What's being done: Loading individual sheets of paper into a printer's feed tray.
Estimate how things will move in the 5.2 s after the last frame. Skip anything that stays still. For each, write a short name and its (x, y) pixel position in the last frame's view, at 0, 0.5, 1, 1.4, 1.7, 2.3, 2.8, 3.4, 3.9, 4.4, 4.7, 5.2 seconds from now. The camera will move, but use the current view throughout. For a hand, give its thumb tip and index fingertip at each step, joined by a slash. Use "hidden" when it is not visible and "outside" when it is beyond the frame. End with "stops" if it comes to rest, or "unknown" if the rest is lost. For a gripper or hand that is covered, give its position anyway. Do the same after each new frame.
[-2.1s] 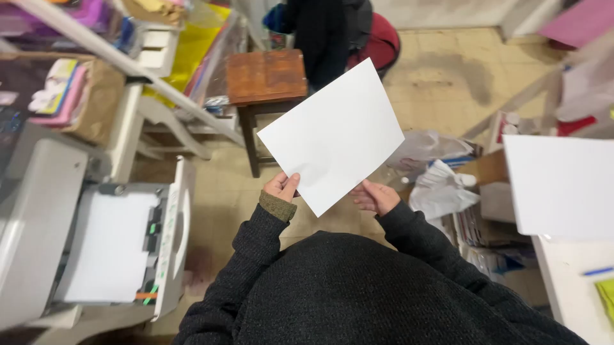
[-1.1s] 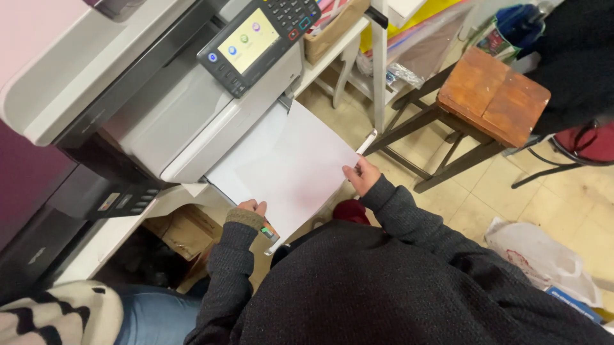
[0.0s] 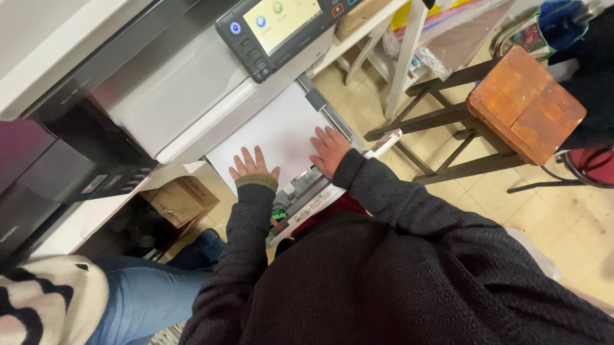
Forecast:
white paper sheet: (271, 142) (266, 144) (276, 140) (291, 160) (291, 160) (291, 160) (291, 160) (291, 160) (291, 160) (291, 160) (291, 160) hidden
white paper sheet: outside outside outside outside outside outside outside outside outside (444, 181) (356, 178) (288, 169)
left hand: (279, 169)/(254, 148) (281, 167)/(253, 144) (292, 177)/(271, 156) (391, 204)/(395, 183) (496, 275)/(504, 261) outside outside outside (589, 320)/(568, 310) (392, 209)/(386, 202) (317, 211)/(309, 217) (257, 206)/(234, 190)
right hand: (312, 158)/(313, 137) (295, 151)/(306, 124) (317, 173)/(322, 156) (406, 220)/(411, 203) (515, 310)/(526, 297) outside outside outside outside (546, 251)/(563, 230) (439, 199)/(447, 177) (350, 169)/(348, 151)

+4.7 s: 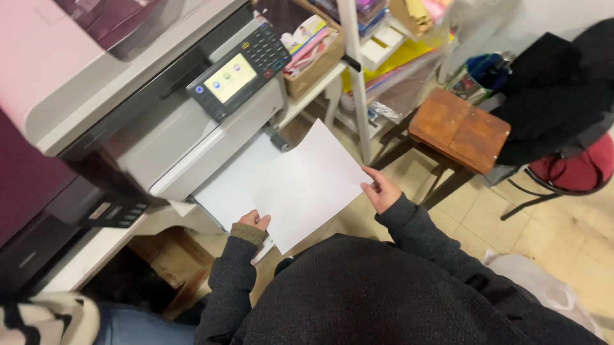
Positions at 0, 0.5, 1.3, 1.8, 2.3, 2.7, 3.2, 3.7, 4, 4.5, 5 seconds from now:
white paper sheet: (302, 187) (246, 188) (230, 180) (228, 178) (243, 178) stops
white paper sheet: outside outside outside outside outside outside outside outside outside outside (550, 308)
left hand: (268, 217)/(264, 224) (220, 224)/(200, 212) (239, 208)/(219, 197) (238, 209)/(222, 194) (312, 191)/(312, 178) (447, 261)/(454, 250) outside outside outside outside (501, 300)/(494, 296)
right hand: (362, 186)/(365, 168) (291, 176)/(288, 163) (259, 191)/(266, 171) (256, 189)/(265, 169) (339, 201)/(340, 185) (457, 296)/(465, 283) outside outside outside outside outside

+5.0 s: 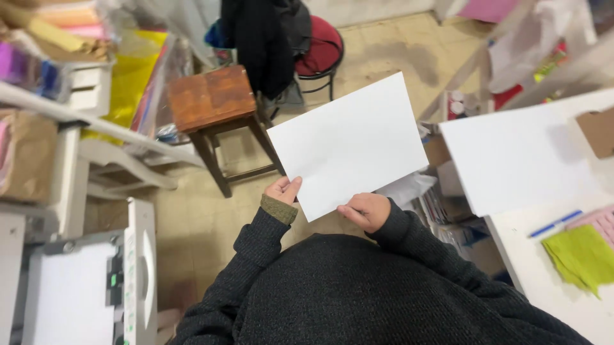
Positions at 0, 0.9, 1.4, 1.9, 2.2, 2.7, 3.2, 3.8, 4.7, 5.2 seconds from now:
white paper sheet: (347, 146) (139, 242) (68, 306) (46, 310) (54, 307) (51, 302) (48, 305) (81, 303) stops
left hand: (298, 179)/(301, 178) (122, 302)/(128, 310) outside (85, 307)/(58, 320) (88, 307)/(55, 323) (90, 311)/(54, 325) (84, 315)/(69, 313) (98, 258)/(101, 249) (375, 209)/(375, 200) (425, 210)/(425, 201)
right hand: (342, 211)/(349, 217) (152, 224)/(158, 219) (86, 263)/(76, 244) (62, 267)/(31, 254) (80, 282)/(67, 266) (65, 295)/(51, 276) (70, 283)/(58, 262) (140, 237)/(135, 226) (442, 200)/(457, 186) (479, 212)/(484, 204)

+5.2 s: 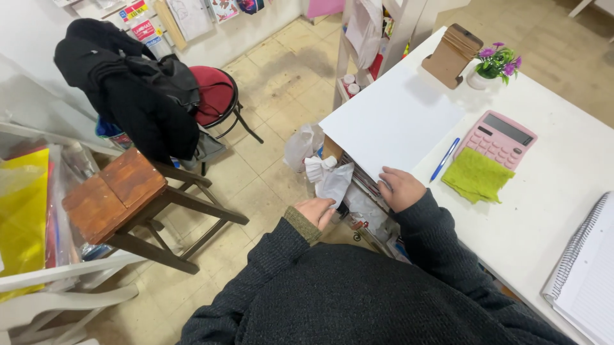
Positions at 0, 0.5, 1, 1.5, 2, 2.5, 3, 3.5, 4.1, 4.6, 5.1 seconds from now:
white paper sheet: (391, 120) (391, 126) (388, 126) (374, 133) (254, 174) (136, 287) outside outside outside outside outside
left hand: (332, 210)/(331, 202) (332, 206)/(330, 199) (332, 208)/(330, 201) (326, 202)/(334, 196) (234, 223)/(239, 222) outside outside outside outside outside outside
right hand: (381, 185)/(383, 175) (387, 189)/(387, 185) (378, 188)/(384, 176) (360, 198)/(367, 195) (270, 246)/(270, 242) (163, 250)/(166, 236) outside outside outside outside outside

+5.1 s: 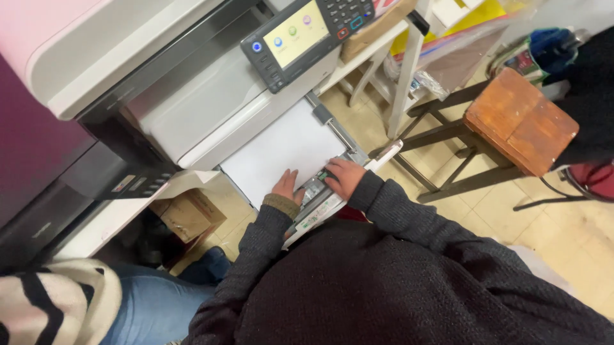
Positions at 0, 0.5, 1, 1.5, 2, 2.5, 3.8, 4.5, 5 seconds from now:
white paper sheet: (283, 153) (318, 172) (318, 172) (318, 172) (318, 172) (318, 172) (318, 172) (318, 172) hidden
white paper sheet: outside outside outside outside outside outside outside (439, 190) (313, 182)
left hand: (304, 191)/(294, 170) (426, 232)/(434, 214) outside outside outside outside (581, 331)/(569, 322) (376, 211)/(366, 215) (282, 209)/(277, 220)
right hand: (327, 181)/(327, 166) (452, 248)/(455, 236) outside outside outside outside outside (497, 217)/(498, 207) (372, 176)/(371, 162)

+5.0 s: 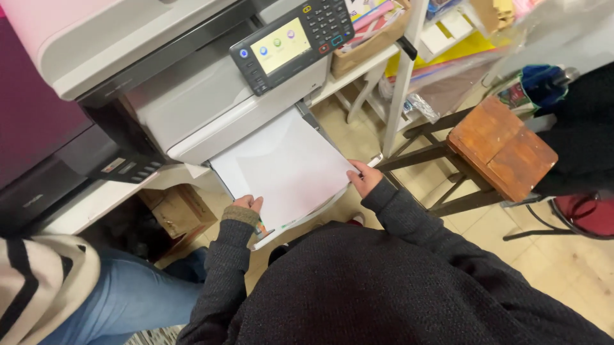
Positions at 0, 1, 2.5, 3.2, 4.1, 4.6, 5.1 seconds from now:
white paper sheet: (290, 172) (259, 154) (290, 178) stops
white paper sheet: outside outside outside outside outside (542, 337) (431, 210)
left hand: (261, 199)/(255, 210) (254, 191)/(229, 177) (422, 241)/(428, 217) outside outside outside (406, 243)/(400, 236)
right hand: (348, 173)/(348, 160) (306, 165)/(302, 149) (438, 268)/(438, 256) outside outside outside (471, 287)/(471, 283)

